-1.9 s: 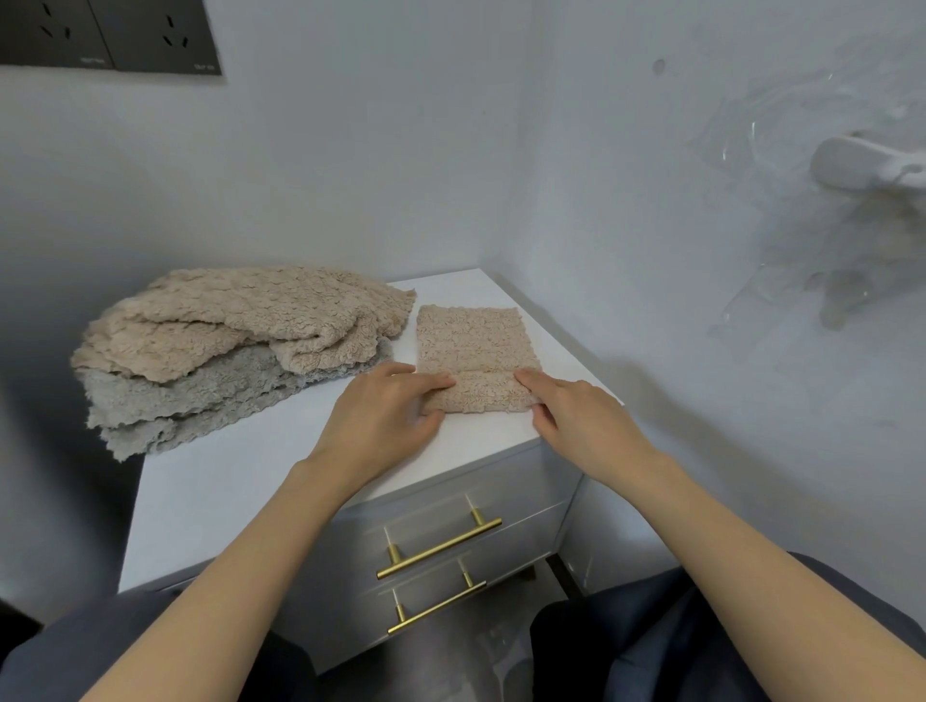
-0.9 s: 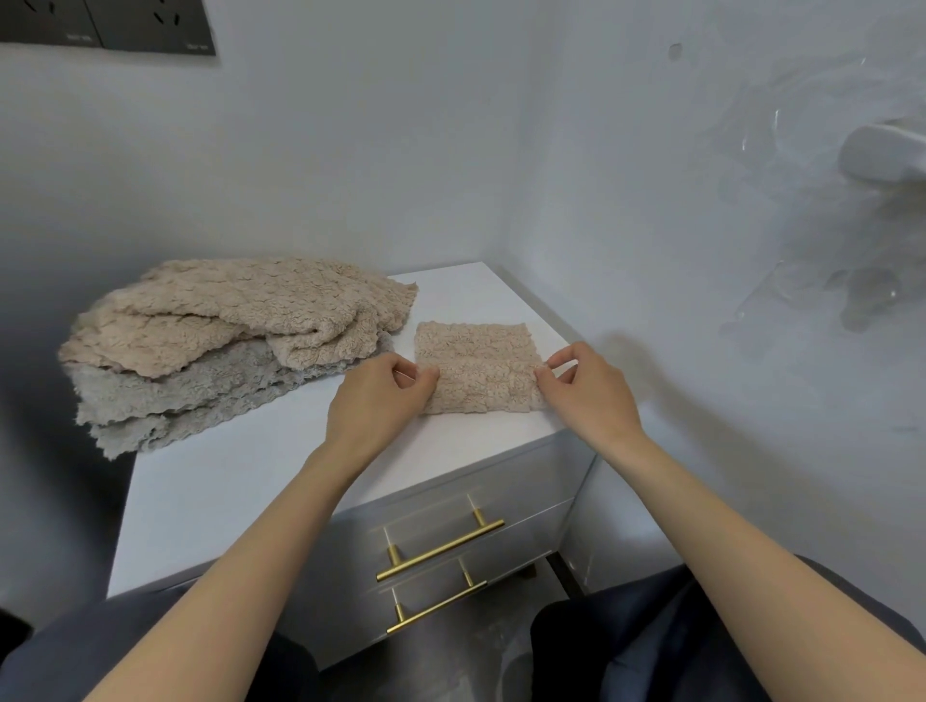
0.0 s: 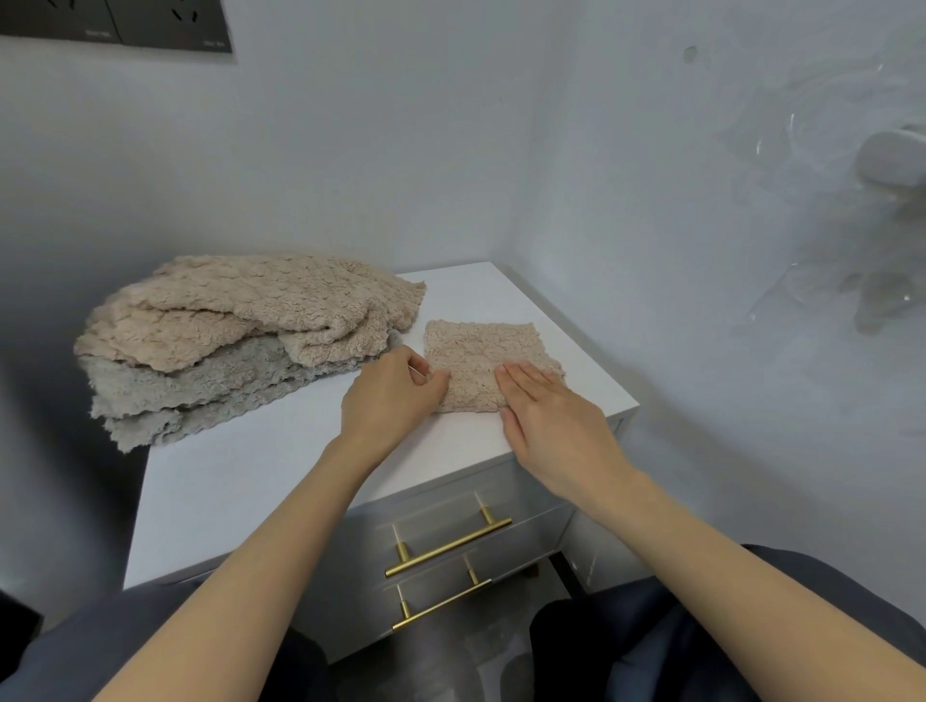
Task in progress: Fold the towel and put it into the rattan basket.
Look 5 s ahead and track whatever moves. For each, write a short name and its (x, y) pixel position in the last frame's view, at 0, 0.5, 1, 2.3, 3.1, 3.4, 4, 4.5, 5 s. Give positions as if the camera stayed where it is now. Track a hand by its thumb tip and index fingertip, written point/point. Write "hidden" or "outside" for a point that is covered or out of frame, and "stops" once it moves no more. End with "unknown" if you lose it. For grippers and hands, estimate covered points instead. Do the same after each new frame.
beige textured towel: (486, 368) (489, 367) (495, 367) (487, 380) (486, 381) (491, 392) (492, 402) (617, 367) outside
left hand: (446, 365)/(428, 370) (440, 380)/(465, 363) (444, 371)/(452, 371) (442, 356)/(424, 356) (464, 372)/(433, 395) (464, 370)/(425, 398) (461, 397)/(442, 403) (545, 348)/(544, 359) outside/(893, 514)
right hand: (503, 399)/(495, 353) (546, 392)/(522, 350) (549, 369)/(526, 356) (512, 403)/(496, 346) (522, 374)/(511, 376) (515, 379)/(545, 399) (500, 409)/(525, 414) (606, 375)/(623, 383) outside/(899, 584)

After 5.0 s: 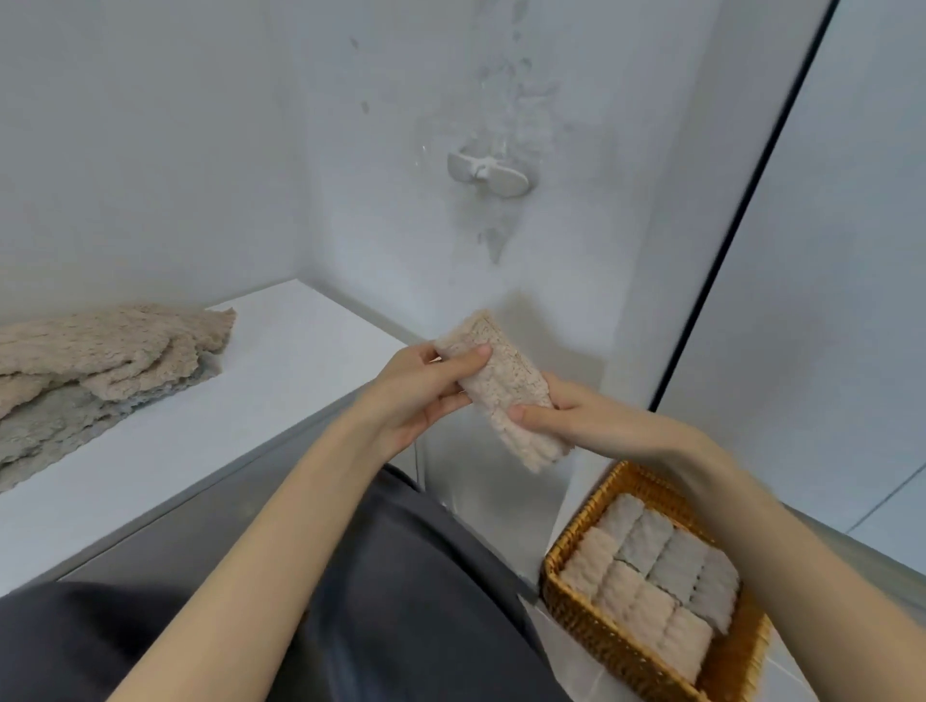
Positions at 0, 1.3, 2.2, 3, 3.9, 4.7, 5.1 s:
beige textured towel: (502, 388) (646, 583) (623, 581) (618, 578) (600, 564) hidden hidden
beige textured towel: (109, 349) (109, 349) (109, 349) (109, 349) (109, 349) (109, 349) (81, 351)
left hand: (488, 351)/(491, 352) (584, 513)/(579, 506) (571, 521)/(571, 518) (567, 521)/(566, 517) (396, 385)/(412, 378) (23, 403)/(9, 366) (53, 418)/(14, 375)
right hand: (501, 408)/(479, 379) (636, 584)/(628, 591) (627, 594)/(642, 568) (617, 585)/(615, 562) (478, 429)/(459, 417) (208, 372)/(185, 357) (160, 362)/(178, 340)

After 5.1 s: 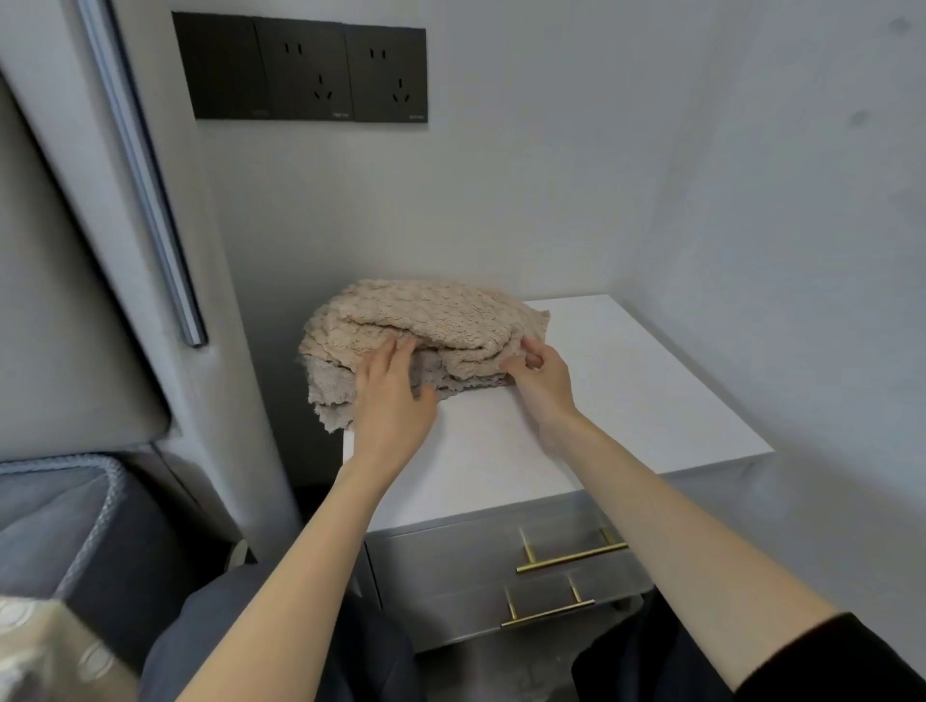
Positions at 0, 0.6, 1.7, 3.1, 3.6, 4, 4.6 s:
beige textured towel: (441, 320) (514, 344) (589, 413) (540, 405) (562, 392) (586, 378) (591, 416)
left hand: (422, 381)/(408, 332) (457, 361)/(457, 340) (545, 406)/(527, 408) (467, 363)/(468, 301) (484, 346)/(489, 332) (488, 317)/(491, 331) (517, 356)/(500, 354)
right hand: (502, 356)/(516, 337) (656, 327)/(667, 309) (705, 322)/(712, 317) (694, 369)/(690, 359) (711, 364)/(702, 343) (769, 324)/(761, 341) (712, 358)/(709, 360)

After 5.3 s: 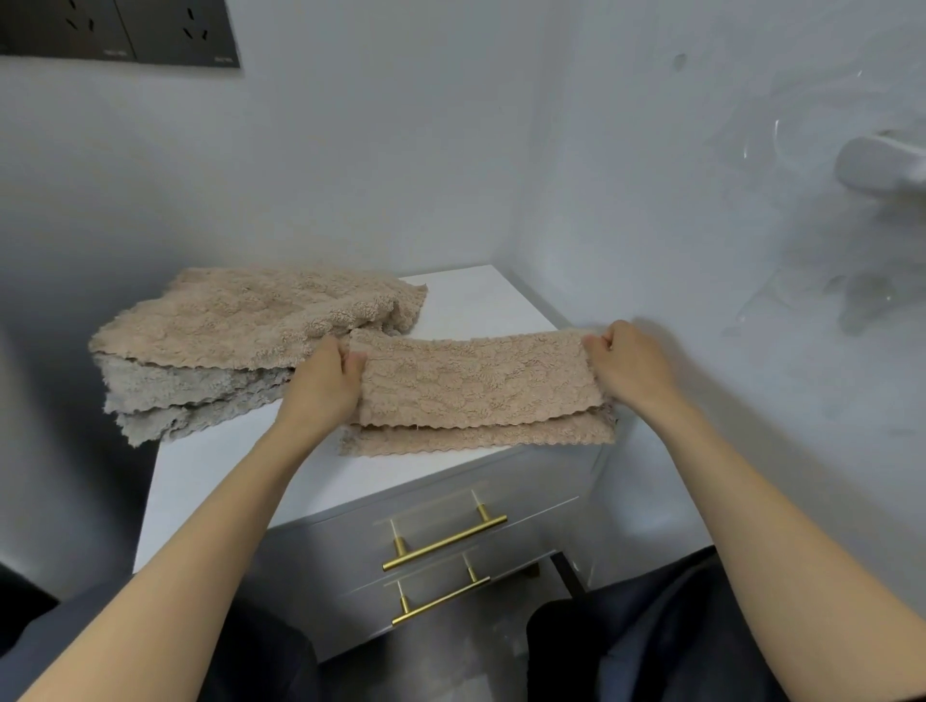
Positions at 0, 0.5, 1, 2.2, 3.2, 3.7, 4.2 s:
beige textured towel: (477, 388) (479, 394) (474, 394) (489, 396) (483, 356) (481, 351) (479, 349)
left hand: (360, 348)/(351, 368) (364, 358)/(350, 375) (426, 364)/(427, 341) (446, 357)/(441, 323) (457, 375)/(436, 360) (458, 392)/(466, 372) (457, 422)/(481, 383)
right hand: (593, 334)/(602, 352) (601, 358)/(617, 374) (504, 367)/(503, 360) (581, 391)/(596, 379) (493, 282)/(493, 226) (494, 350)/(484, 346) (548, 416)/(506, 406)

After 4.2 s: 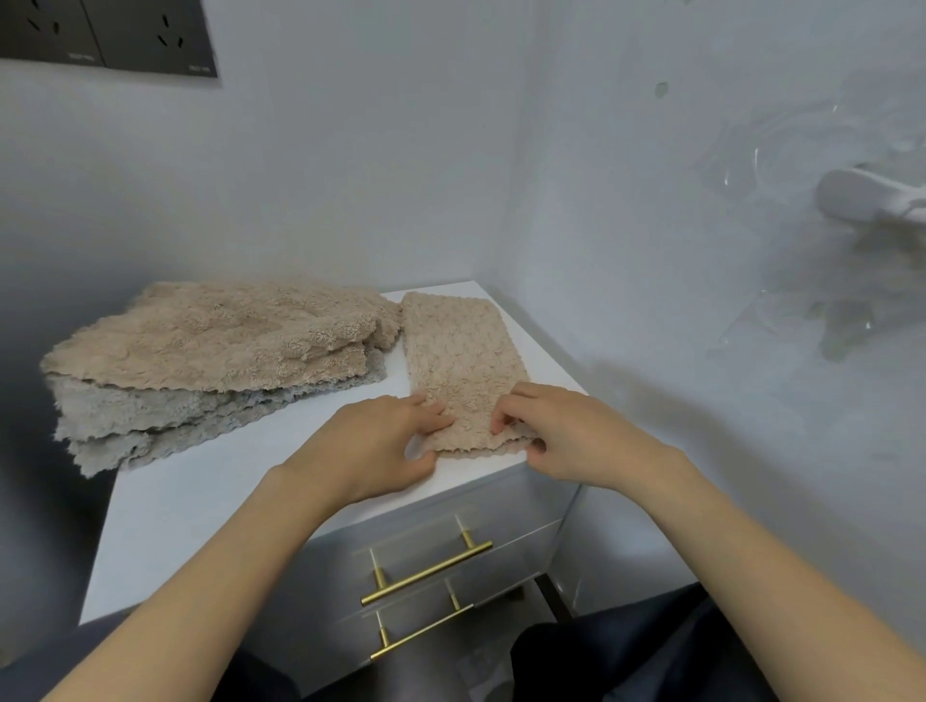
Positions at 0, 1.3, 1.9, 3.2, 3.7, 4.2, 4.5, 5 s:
left hand: (440, 445)/(465, 405) (445, 389)/(431, 418) (419, 390)/(393, 430) (433, 420)/(446, 384) (417, 382)/(408, 404) (413, 393)/(399, 415) stops
right hand: (534, 439)/(492, 428) (530, 379)/(527, 391) (522, 373)/(529, 374) (502, 416)/(470, 385) (522, 382)/(513, 386) (514, 377)/(531, 373) (485, 384)/(472, 361) (466, 430)/(453, 380)

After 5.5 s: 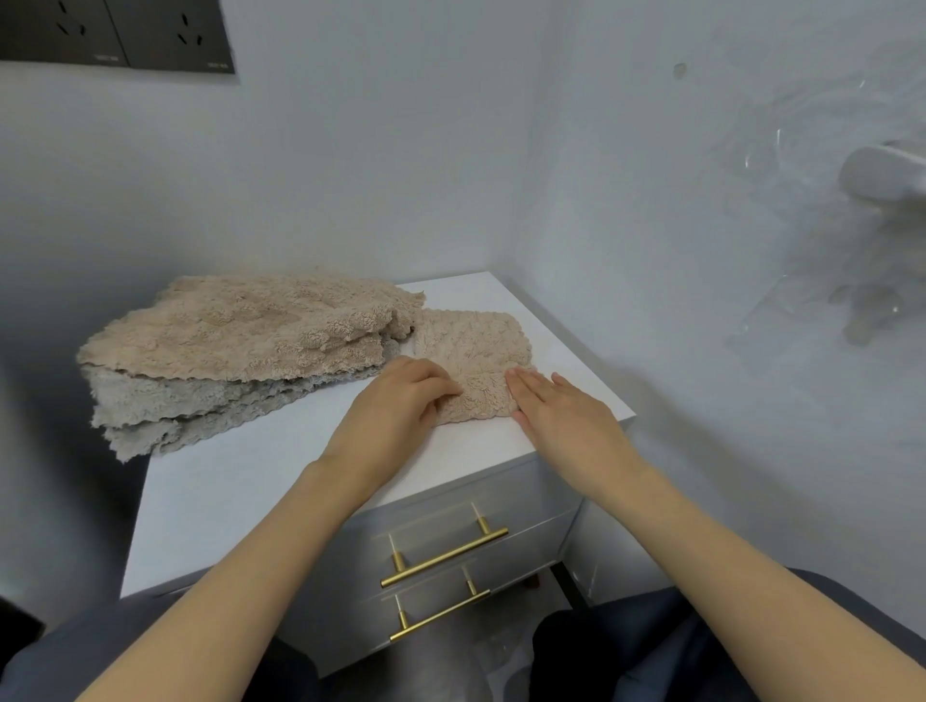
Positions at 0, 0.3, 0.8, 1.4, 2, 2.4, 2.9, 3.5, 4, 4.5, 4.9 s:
beige textured towel: (476, 366) (477, 364) (493, 380) (493, 377) (489, 378) (488, 374) (490, 382) (486, 385) (509, 371) (701, 450) outside
left hand: (434, 394)/(459, 383) (443, 406)/(457, 374) (448, 364)/(438, 386) (451, 367)/(430, 375) (447, 371)/(461, 367) (447, 401)/(459, 363) (444, 370)/(411, 396) (435, 376)/(409, 399) (457, 373)/(433, 383) (615, 450)/(581, 471) outside/(882, 674)
right hand: (512, 401)/(506, 354) (535, 400)/(507, 369) (544, 367)/(544, 376) (481, 399)/(460, 353) (528, 400)/(515, 357) (551, 402)/(518, 363) (540, 367)/(539, 379) (535, 377)/(561, 383) (567, 335)/(570, 346) (802, 402)/(798, 407) outside

